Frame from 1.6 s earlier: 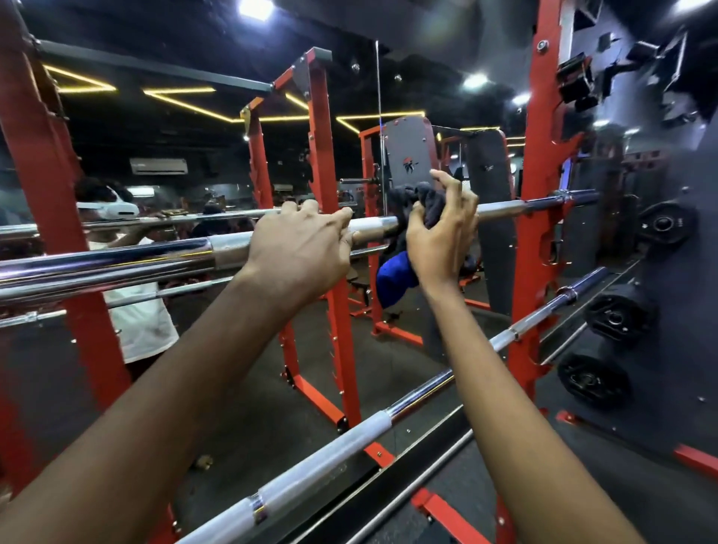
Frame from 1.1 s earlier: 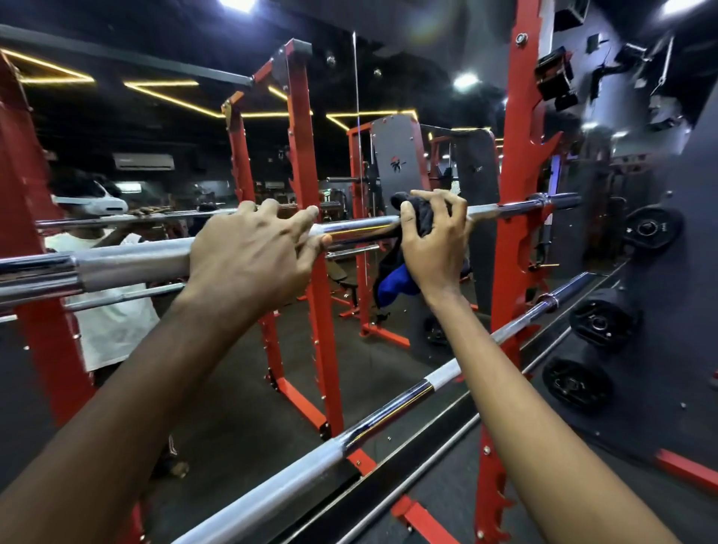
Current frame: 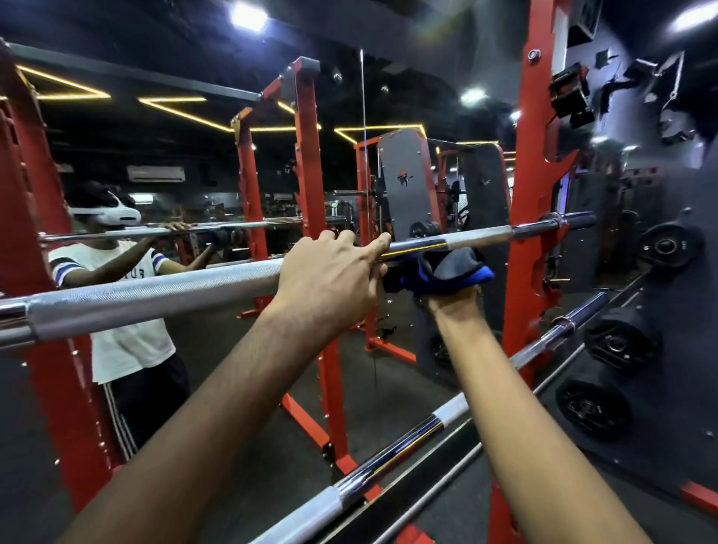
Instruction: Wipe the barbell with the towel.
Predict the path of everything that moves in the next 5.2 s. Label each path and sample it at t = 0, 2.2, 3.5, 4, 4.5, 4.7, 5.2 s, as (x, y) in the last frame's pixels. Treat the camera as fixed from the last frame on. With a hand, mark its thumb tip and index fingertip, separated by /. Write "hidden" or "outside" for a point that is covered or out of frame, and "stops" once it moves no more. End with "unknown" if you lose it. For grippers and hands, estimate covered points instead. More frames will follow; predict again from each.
dark gray and blue towel: (440, 271) (472, 274) (507, 254) (511, 256) (514, 259) (520, 248) (535, 251)
left hand: (387, 255)/(392, 218) (453, 236)/(435, 227) (506, 228)/(492, 216) (509, 227)/(499, 209) (505, 229)/(492, 219) (516, 237)/(509, 220) (531, 229)/(510, 223)
right hand: (434, 215)/(424, 241) (499, 242)/(491, 243) (525, 232)/(534, 229) unknown

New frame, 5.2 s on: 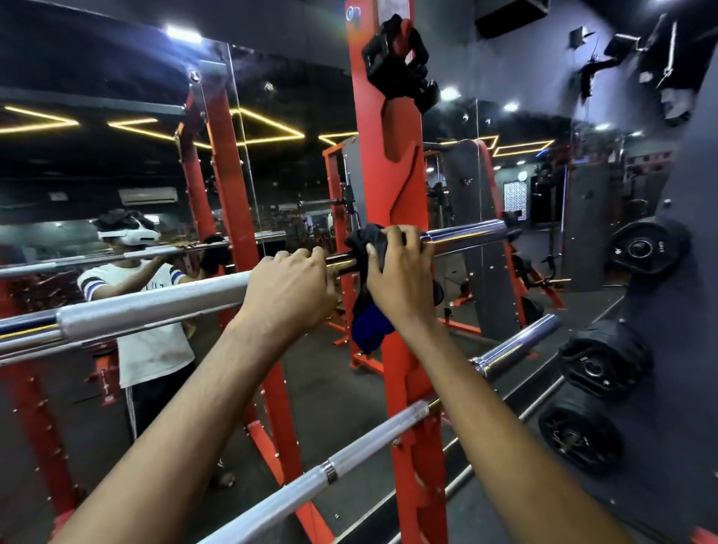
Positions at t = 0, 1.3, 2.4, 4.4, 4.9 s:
dark gray and blue towel: (368, 289) (440, 268) (465, 269) (468, 261) (506, 262)
left hand: (328, 265)/(315, 254) (433, 262)/(422, 221) (447, 238)/(431, 237) (471, 229)/(456, 226) (486, 226)/(468, 216)
right hand: (370, 247)/(382, 236) (440, 233)/(450, 224) (475, 260)/(463, 260) (498, 234)/(493, 242) (518, 220)/(523, 227)

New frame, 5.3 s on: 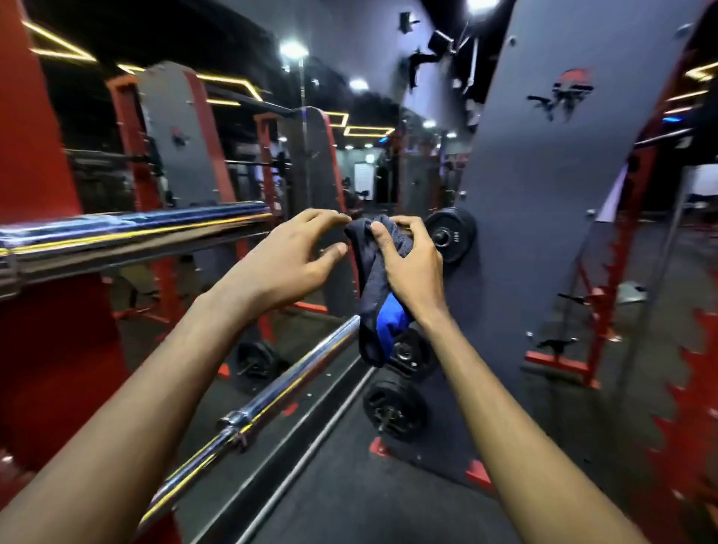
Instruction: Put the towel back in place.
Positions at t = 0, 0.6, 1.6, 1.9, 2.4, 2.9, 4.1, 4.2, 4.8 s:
dark gray and blue towel: (377, 289) (610, 363) outside outside outside outside outside hidden hidden
left hand: (347, 248)/(354, 221) (463, 309)/(468, 288) (695, 281)/outside outside outside outside outside outside unknown
right hand: (383, 226)/(392, 232) (589, 290)/(606, 307) outside outside outside outside unknown

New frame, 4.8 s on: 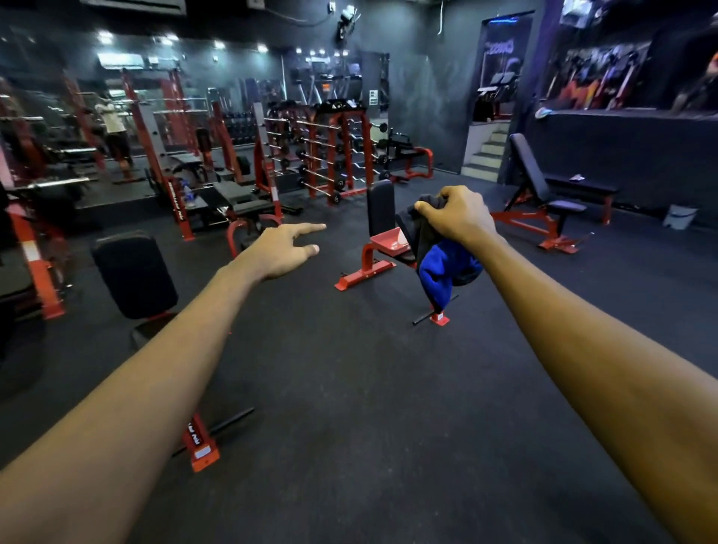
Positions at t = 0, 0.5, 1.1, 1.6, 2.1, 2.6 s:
dark gray and blue towel: (439, 252) (422, 208) (413, 178) (412, 166) (407, 163) (403, 181)
left hand: (320, 246)/(329, 223) (345, 198)/(351, 185) (363, 168)/(367, 159) (372, 160)/(374, 154) (377, 160)/(379, 155) (383, 177)/(385, 174)
right hand: (418, 200)/(437, 212) (411, 174)/(423, 184) (407, 155)/(414, 161) (406, 147)/(412, 152) (403, 147)/(407, 151) (400, 169)/(403, 173)

